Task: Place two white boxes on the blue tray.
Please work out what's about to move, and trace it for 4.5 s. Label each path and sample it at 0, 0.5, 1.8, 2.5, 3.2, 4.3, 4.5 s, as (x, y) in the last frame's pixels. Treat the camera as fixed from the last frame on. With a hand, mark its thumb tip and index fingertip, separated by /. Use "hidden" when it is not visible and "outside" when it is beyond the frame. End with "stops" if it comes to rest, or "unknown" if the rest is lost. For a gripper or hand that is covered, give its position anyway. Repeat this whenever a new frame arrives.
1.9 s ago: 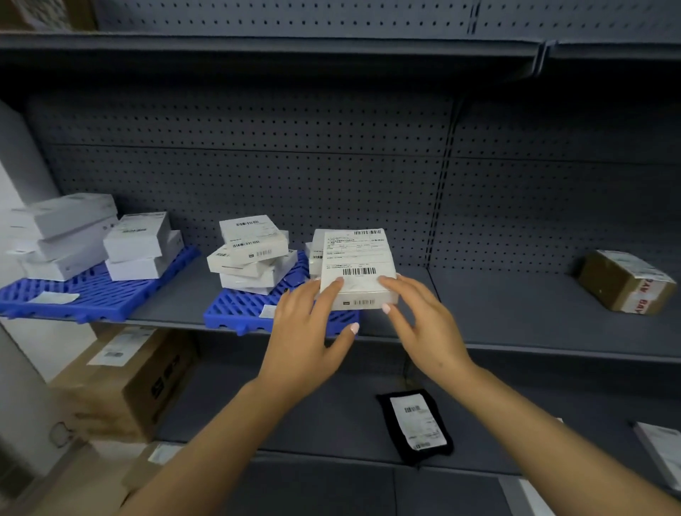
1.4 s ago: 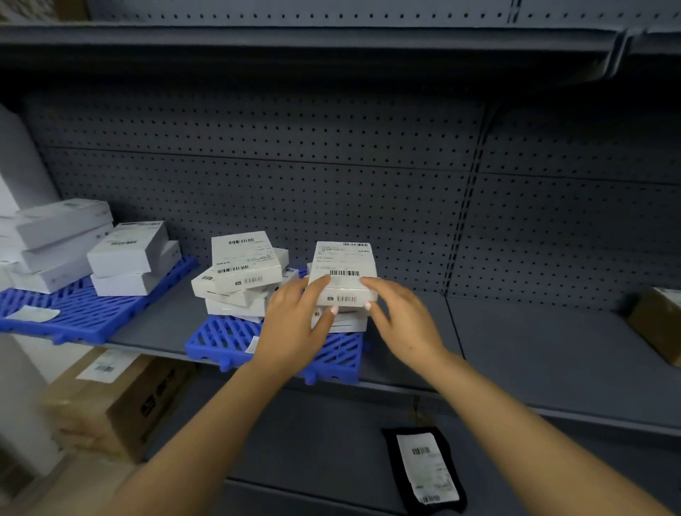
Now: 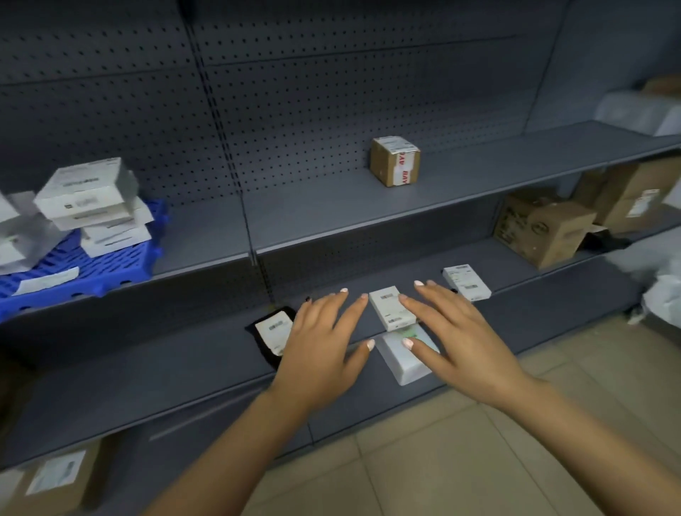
white box with barcode label: (392, 307) (392, 307) (399, 299) (407, 300) (327, 366) outside outside
white box with barcode label: (466, 283) (466, 283) (467, 279) (463, 274) (379, 317) (113, 190) (90, 172)
left hand: (369, 339)/(360, 298) (554, 343)/(529, 304) (423, 308)/(401, 295) (431, 309)/(410, 304) (364, 376)/(334, 366) outside outside
right hand: (407, 338)/(401, 298) (581, 345)/(561, 313) (466, 290)/(470, 275) (468, 290)/(461, 277) (406, 346)/(381, 316) (131, 218)/(110, 183) (94, 197)/(80, 164)

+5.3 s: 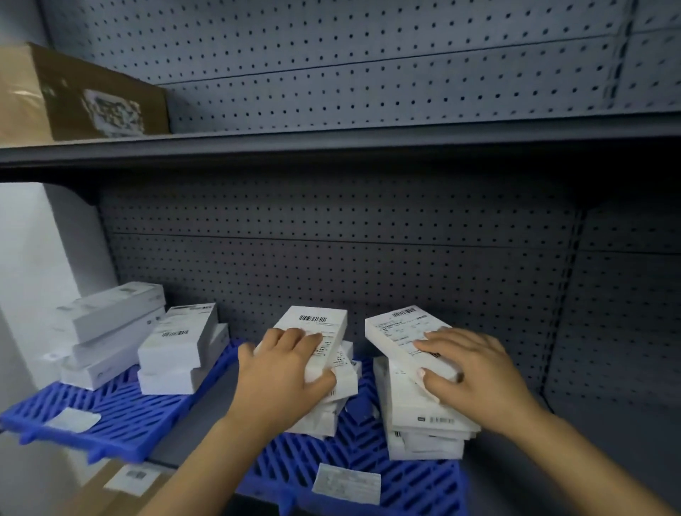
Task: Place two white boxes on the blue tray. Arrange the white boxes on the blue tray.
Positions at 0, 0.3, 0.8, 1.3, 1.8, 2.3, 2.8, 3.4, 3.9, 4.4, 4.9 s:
white box with barcode label: (305, 340) (304, 340) (302, 341) (303, 338) (302, 331) (298, 325) (299, 321) (320, 319) (321, 317) (315, 316) (320, 311)
white box with barcode label: (415, 343) (413, 343) (429, 346) stops
white box with barcode label: (343, 354) (343, 354) (343, 354) (297, 372) (294, 364) (286, 366) (296, 363) (321, 360) (323, 356) (316, 353) (318, 347)
white box with barcode label: (343, 380) (343, 380) (343, 380) (343, 380) (299, 387) (295, 387) (303, 382) (326, 382) (327, 378) (318, 375) (317, 368)
white box with barcode label: (319, 417) (319, 417) (319, 417) (319, 417) (319, 417) (319, 417) (319, 417) (318, 401) (321, 397) (311, 392) (313, 383)
white box with barcode label: (315, 434) (315, 434) (315, 434) (315, 434) (315, 434) (315, 434) (315, 434) (315, 410) (317, 404) (306, 400) (310, 396)
left hand: (331, 371)/(317, 347) (333, 382)/(323, 326) (316, 395)/(301, 336) (301, 406)/(281, 354) (292, 390)/(285, 344) (278, 375)/(280, 330) (287, 395)/(275, 329) (296, 402)/(299, 376) (276, 421)/(274, 405) (292, 395)/(294, 381) (295, 380)/(284, 390)
right hand: (423, 375)/(410, 340) (417, 371)/(409, 339) (367, 414)/(363, 360) (302, 406)/(295, 346) (291, 388)/(303, 350) (293, 376)/(296, 339) (296, 394)/(346, 330) (330, 404)/(342, 371) (332, 396)/(342, 368) (311, 399)/(334, 356) (333, 387)/(342, 392)

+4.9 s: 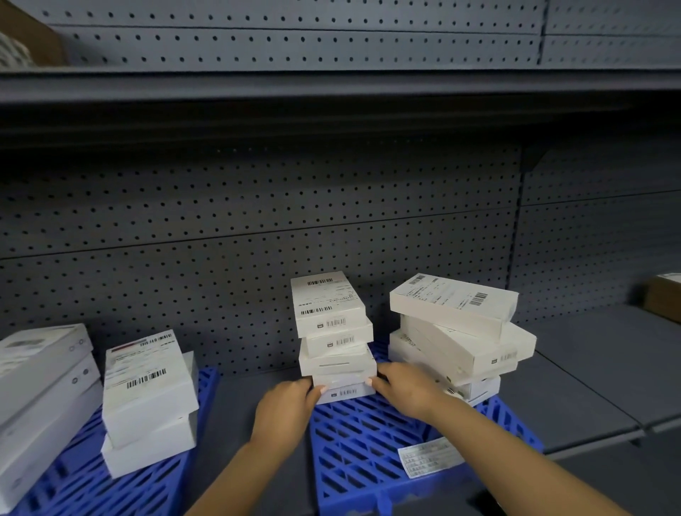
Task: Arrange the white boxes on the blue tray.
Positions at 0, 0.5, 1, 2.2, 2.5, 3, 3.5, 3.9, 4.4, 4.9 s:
left hand: (324, 382)/(310, 398) (319, 389)/(313, 397) (324, 375)/(292, 321) (325, 340)/(317, 302) (321, 340)/(317, 306) (325, 338)/(315, 307) (321, 332)/(314, 306) (332, 381)/(298, 336) (316, 372)/(307, 346) (314, 368)/(312, 349)
right hand: (367, 374)/(371, 378) (368, 375)/(369, 382) (354, 359)/(369, 307) (359, 329)/(355, 290) (354, 330)/(353, 294) (355, 327)/(354, 298) (354, 323)/(355, 297) (365, 360)/(380, 311) (350, 375)/(352, 354) (352, 367)/(349, 351)

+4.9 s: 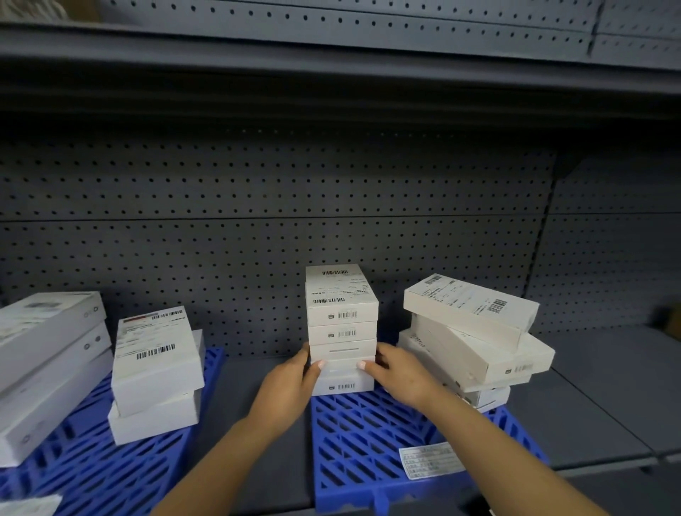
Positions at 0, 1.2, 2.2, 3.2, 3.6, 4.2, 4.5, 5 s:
white box with barcode label: (492, 355) (492, 355) (492, 355) (492, 355) (509, 366) (547, 373) (563, 361) (563, 361)
white box with barcode label: (470, 309) (470, 309) (470, 309) (471, 306) (476, 315) (486, 319) (485, 315) (481, 308)
left hand: (321, 358)/(320, 339) (322, 334)/(293, 287) (340, 330)/(320, 271) (520, 364)/(508, 310) (529, 372)/(500, 320) (531, 369)/(503, 323) (509, 358)/(498, 314) (500, 345)/(484, 306)
right hand: (358, 361)/(357, 345) (360, 331)/(385, 279) (368, 319)/(381, 269) (543, 359)/(513, 301) (540, 357)/(516, 311) (535, 362)/(528, 314) (537, 360)/(523, 322) (530, 357)/(519, 308)

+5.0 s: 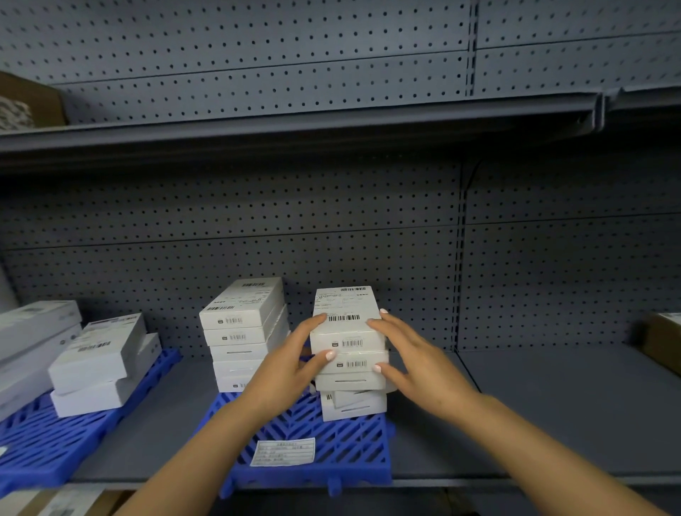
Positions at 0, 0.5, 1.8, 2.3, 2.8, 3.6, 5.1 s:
white box with barcode label: (353, 362) (353, 362) (342, 335) (338, 335) (336, 335) (345, 332) (348, 330)
white box with barcode label: (347, 317) (346, 316) (340, 301) (340, 302) (339, 302) (343, 299) (345, 297)
white box with barcode label: (351, 381) (352, 378) (339, 356) (336, 355) (335, 355) (345, 348) (348, 348)
white box with barcode label: (355, 398) (355, 398) (355, 367) (352, 366) stops
white box with barcode label: (352, 411) (352, 411) (351, 381) stops
left hand: (335, 350)/(331, 314) (347, 393)/(304, 326) (335, 376)/(326, 348) (331, 373)/(328, 348) (329, 375)/(323, 353) (328, 355)/(327, 349) (336, 327)/(327, 284)
right hand: (375, 363)/(368, 316) (378, 385)/(408, 316) (372, 383)/(374, 386) (372, 371)/(374, 371) (365, 374)/(367, 358) (362, 352)/(363, 346) (370, 326)/(372, 286)

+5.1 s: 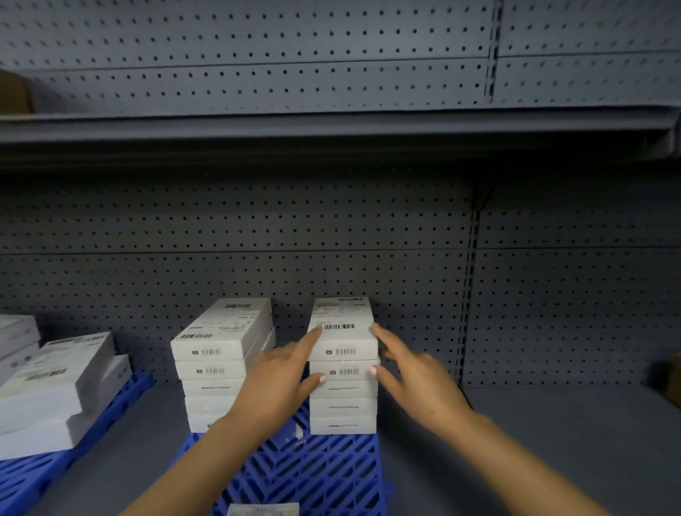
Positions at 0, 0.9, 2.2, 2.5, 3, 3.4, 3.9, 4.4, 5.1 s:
left hand: (330, 364)/(322, 313) (321, 378)/(323, 337) (320, 370)/(318, 375) (319, 372)/(316, 378) (322, 395)/(325, 379) (323, 411)/(319, 371) (321, 413)/(323, 381) (322, 412)/(314, 366) (324, 408)/(315, 356)
right hand: (370, 364)/(373, 317) (371, 360)/(370, 325) (372, 374)/(387, 393) (371, 375)/(392, 399) (372, 396)/(380, 407) (368, 418)/(383, 426) (369, 408)/(376, 412) (366, 406)/(372, 394) (367, 390)/(364, 359)

